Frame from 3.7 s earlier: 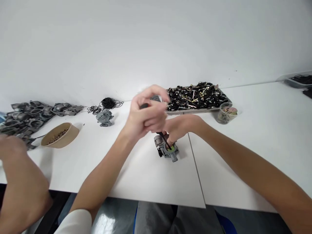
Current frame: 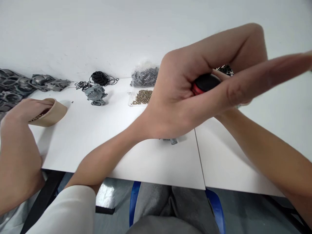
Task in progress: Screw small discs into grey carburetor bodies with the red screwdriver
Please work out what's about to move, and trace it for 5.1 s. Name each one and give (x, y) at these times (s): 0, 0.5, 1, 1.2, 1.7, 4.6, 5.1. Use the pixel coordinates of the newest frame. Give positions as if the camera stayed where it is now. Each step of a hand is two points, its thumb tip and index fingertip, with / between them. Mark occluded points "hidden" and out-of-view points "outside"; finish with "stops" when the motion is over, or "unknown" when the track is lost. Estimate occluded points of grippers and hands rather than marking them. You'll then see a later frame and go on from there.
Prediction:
red-handled screwdriver: hidden (193, 81) (180, 71) hidden hidden hidden hidden
grey carburetor body: hidden hidden hidden (166, 135) (171, 141) hidden hidden

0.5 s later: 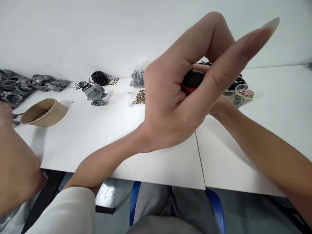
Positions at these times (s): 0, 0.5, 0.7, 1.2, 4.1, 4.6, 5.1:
red-handled screwdriver: (193, 81) (179, 71) hidden hidden hidden hidden (5, 84)
grey carburetor body: hidden hidden (166, 135) (171, 142) hidden hidden outside

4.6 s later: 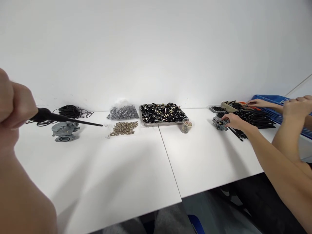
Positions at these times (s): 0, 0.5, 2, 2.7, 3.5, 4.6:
red-handled screwdriver: hidden outside (138, 147) (135, 146) (133, 145) (138, 141)
grey carburetor body: (65, 131) (65, 131) (170, 153) (156, 158) stops

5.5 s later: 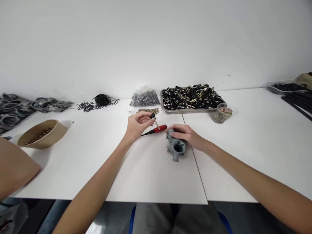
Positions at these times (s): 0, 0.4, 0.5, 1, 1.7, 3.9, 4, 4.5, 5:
red-handled screwdriver: (155, 131) (155, 131) (155, 131) (155, 131) (155, 131) (131, 108) (131, 108) (135, 110) (133, 109)
grey carburetor body: (176, 146) (177, 136) (176, 137) (177, 136) (178, 135) (180, 141) stops
brass shaft with black lever: (155, 120) (163, 125) (163, 126) (165, 126) (170, 133) (173, 143) stops
small brass disc: hidden hidden hidden hidden hidden hidden hidden (225, 104) (193, 122)
left hand: (157, 120)/(153, 116) (163, 125)/(159, 123) (164, 125)/(159, 123) (165, 125)/(161, 126) (170, 131)/(169, 132) (133, 105)/(125, 104) (135, 106)/(128, 105) (139, 109)/(133, 107) (134, 106)/(128, 106)
right hand: (170, 132)/(167, 133) (176, 126)/(173, 125) (176, 126)/(174, 125) (178, 125)/(175, 124) (178, 123)/(176, 123) (227, 106)/(224, 109) (228, 107)/(224, 110) (226, 101)/(228, 104) (192, 119)/(192, 119)

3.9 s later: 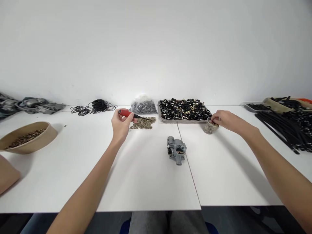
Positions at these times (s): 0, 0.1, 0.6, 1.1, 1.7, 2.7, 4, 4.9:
red-handled screwdriver: (134, 116) (134, 116) (137, 118) (135, 117) (136, 116) (135, 115) (137, 117) (153, 122)
small brass disc: hidden hidden (213, 118) (187, 132) (181, 140) (183, 142) (180, 149) (180, 150)
left hand: (135, 113)/(127, 112) (137, 114)/(130, 113) (139, 117)/(134, 115) (136, 114)/(130, 114) (137, 114)/(130, 114) (137, 113)/(129, 113) (139, 114)/(131, 114) (151, 119)/(146, 118)
right hand: (215, 120)/(212, 122) (216, 121)/(212, 123) (214, 116)/(215, 118) (188, 129)/(187, 129) (184, 139)/(180, 139) (185, 140)/(182, 140) (179, 147)/(176, 145) (176, 135)/(175, 132)

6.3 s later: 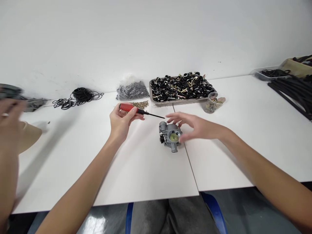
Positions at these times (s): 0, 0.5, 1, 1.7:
red-handled screwdriver: (138, 111) (150, 115) stops
left hand: (139, 108)/(132, 107) (149, 114)/(143, 111) (153, 116)/(148, 112) (150, 114)/(145, 111)
right hand: (178, 138)/(166, 116) (186, 104)/(182, 109) (183, 110)/(182, 110) (176, 120)/(177, 118)

